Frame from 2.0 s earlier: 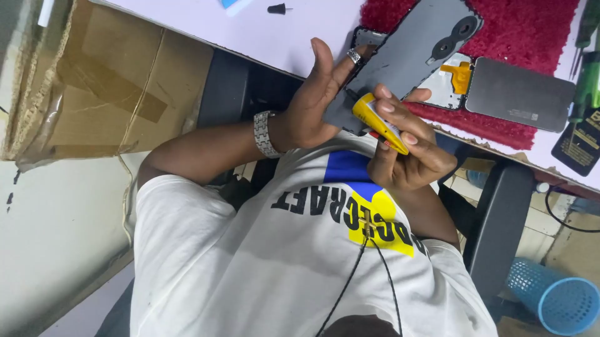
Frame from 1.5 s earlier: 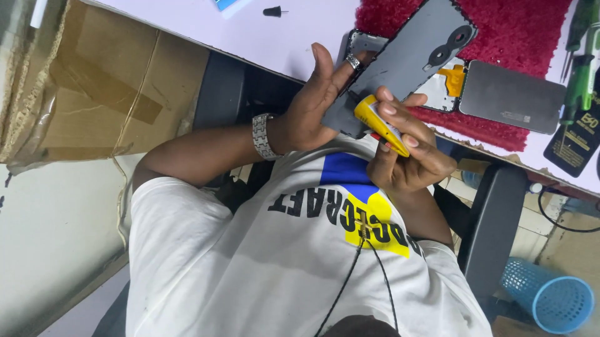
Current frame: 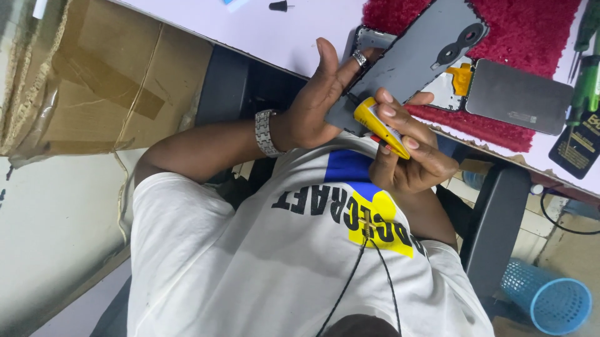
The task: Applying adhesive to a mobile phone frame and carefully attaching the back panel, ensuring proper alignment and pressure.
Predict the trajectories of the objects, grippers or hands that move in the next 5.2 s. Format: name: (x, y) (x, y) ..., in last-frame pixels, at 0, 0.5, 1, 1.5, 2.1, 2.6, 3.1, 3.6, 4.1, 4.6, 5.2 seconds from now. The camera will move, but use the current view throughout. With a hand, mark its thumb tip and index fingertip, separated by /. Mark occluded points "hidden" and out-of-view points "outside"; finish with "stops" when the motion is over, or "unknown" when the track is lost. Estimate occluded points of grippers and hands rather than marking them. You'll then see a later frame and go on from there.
gray phone back panel: (410, 63) (408, 61) (408, 59) (408, 59) (408, 59) (407, 56) (385, 44) (358, 29) (352, 31) (340, 28) (342, 31)
yellow glue tube: (380, 126) (374, 127) (368, 131) (363, 133) (358, 137) (354, 138) (399, 139) (426, 127) (386, 137) (364, 136) (357, 136)
left hand: (352, 116)/(333, 47) (369, 124)/(321, 42) (370, 125)/(320, 41) (356, 111)/(318, 42) (360, 116)/(316, 39) (368, 133)/(314, 42) (300, 26)/(406, 31) (288, 14)/outside (276, 7)/outside (252, 9)/outside (253, 10)/outside
right hand: (385, 146)/(407, 152) (381, 150)/(401, 155) (376, 153)/(397, 150) (371, 155)/(386, 147) (364, 158)/(385, 155) (364, 160)/(380, 153) (410, 156)/(434, 156) (437, 151)/(459, 129) (393, 162)/(411, 144) (360, 155)/(385, 144) (357, 150)/(371, 147)

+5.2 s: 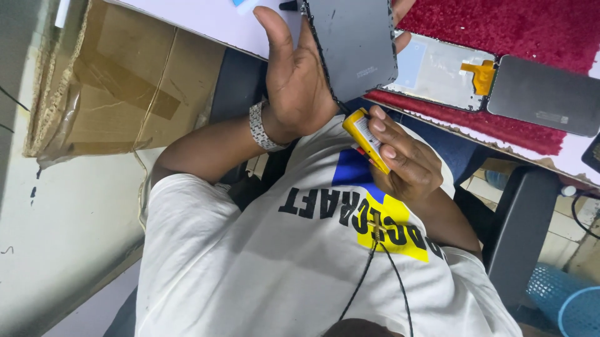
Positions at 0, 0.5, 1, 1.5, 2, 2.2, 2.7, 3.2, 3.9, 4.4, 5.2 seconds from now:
yellow glue tube: (366, 139) (366, 142) (371, 141) (374, 139) (377, 139) (379, 139) (385, 138) (392, 136) (401, 133) (404, 132) (410, 132)
right hand: (365, 154)/(380, 152) (358, 161)/(382, 151) (365, 161)/(388, 150) (374, 158)/(394, 148) (376, 157)/(397, 149) (379, 156)/(398, 151) (380, 158)/(401, 149) (389, 156)/(412, 150) (397, 158)/(419, 148) (400, 154)/(423, 147) (404, 151)/(430, 147)

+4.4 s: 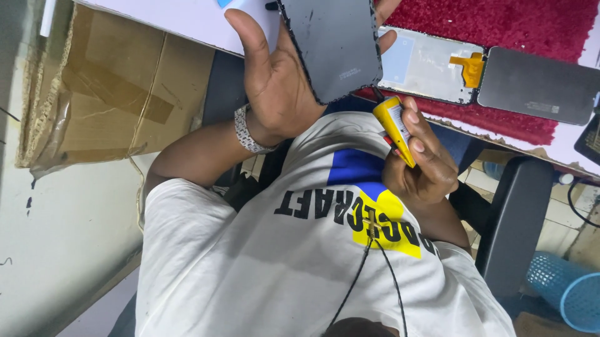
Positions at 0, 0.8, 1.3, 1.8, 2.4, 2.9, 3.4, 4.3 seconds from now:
gray phone back panel: (331, 33) (331, 34) (331, 33) (337, 33) (336, 35) (341, 36) (345, 36) (348, 37)
yellow glue tube: (395, 128) (401, 128) (404, 126) (407, 126) (408, 131) (409, 131) (409, 129) (415, 129)
left hand: (231, 14)/outside (231, 14)/outside (229, 17)/outside (237, 18)/outside (237, 17)/outside (246, 22)/outside (248, 24)/outside (250, 27)/outside
right hand: (392, 151)/(413, 143) (396, 147)/(421, 143) (396, 147)/(424, 142) (404, 146)/(428, 145) (403, 150)/(427, 149) (403, 150)/(426, 148) (404, 147)/(429, 147) (408, 152)/(435, 151)

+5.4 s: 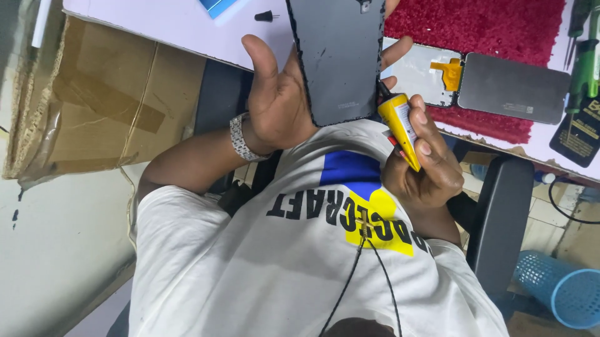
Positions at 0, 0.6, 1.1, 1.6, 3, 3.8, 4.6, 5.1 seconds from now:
gray phone back panel: (337, 47) (343, 48) (342, 50) (346, 52) (380, 89) (378, 91) stops
yellow glue tube: (400, 127) (405, 123) (405, 120) (407, 119) (489, 68) (453, 123) (441, 128) (440, 128)
left hand: (250, 43)/(363, 5) (255, 43)/(375, 4) (255, 46)/(374, 3) (260, 47)/(372, 17) (320, 62)/(395, 66) (332, 71)/(383, 80) (334, 73)/(384, 81) (334, 71)/(383, 87)
right hand: (396, 144)/(418, 146) (400, 147)/(423, 144) (402, 145)/(424, 144) (404, 141)/(428, 140) (502, 83)/(505, 47) (469, 136)/(470, 114) (451, 144)/(458, 124) (450, 144)/(458, 125)

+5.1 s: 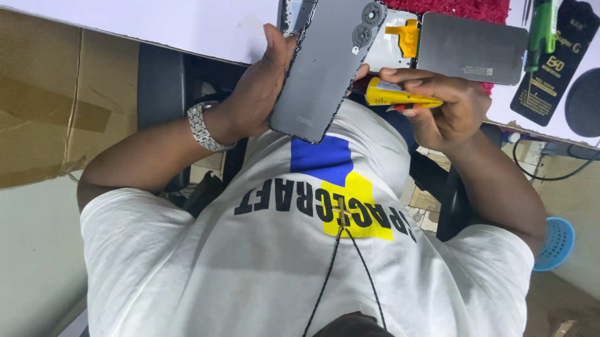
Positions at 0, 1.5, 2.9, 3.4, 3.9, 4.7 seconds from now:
yellow glue tube: (398, 95) (407, 81) (417, 72) (421, 66) stops
left hand: (267, 35)/(333, 53) (268, 35)/(335, 50) (268, 32)/(335, 46) (273, 35)/(354, 34) stops
right hand: (410, 110)/(417, 89) (418, 96)/(427, 77) (426, 87)/(436, 67) (429, 81)/(441, 63) stops

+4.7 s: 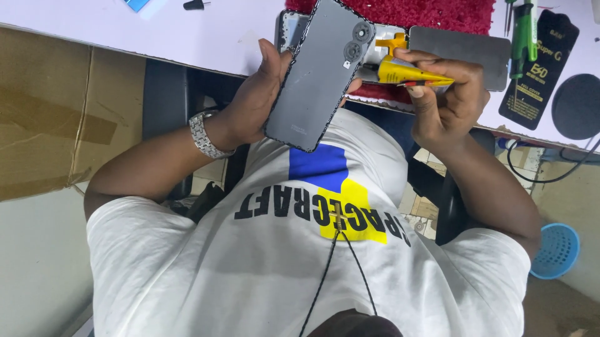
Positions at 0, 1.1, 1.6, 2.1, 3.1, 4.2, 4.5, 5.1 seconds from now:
gray phone back panel: (319, 74) (320, 76) (321, 76) (321, 76) (323, 78) (324, 81) (323, 82) (329, 94)
yellow glue tube: (410, 73) (411, 73) (417, 64) (417, 67) (427, 53) (429, 51) (429, 56) (449, 48)
left hand: (267, 50)/(346, 49) (269, 50)/(344, 48) (271, 48)/(344, 43) (269, 50)/(345, 47) (273, 52)/(346, 45) (275, 53)/(347, 50) (272, 53)/(348, 50) (284, 72)/(352, 68)
right hand: (417, 87)/(430, 70) (417, 84)/(431, 67) (421, 77)/(436, 60) (423, 79)/(437, 62) (432, 69)/(446, 54) (432, 68)/(448, 52) (434, 70)/(450, 54) (454, 67)/(467, 46)

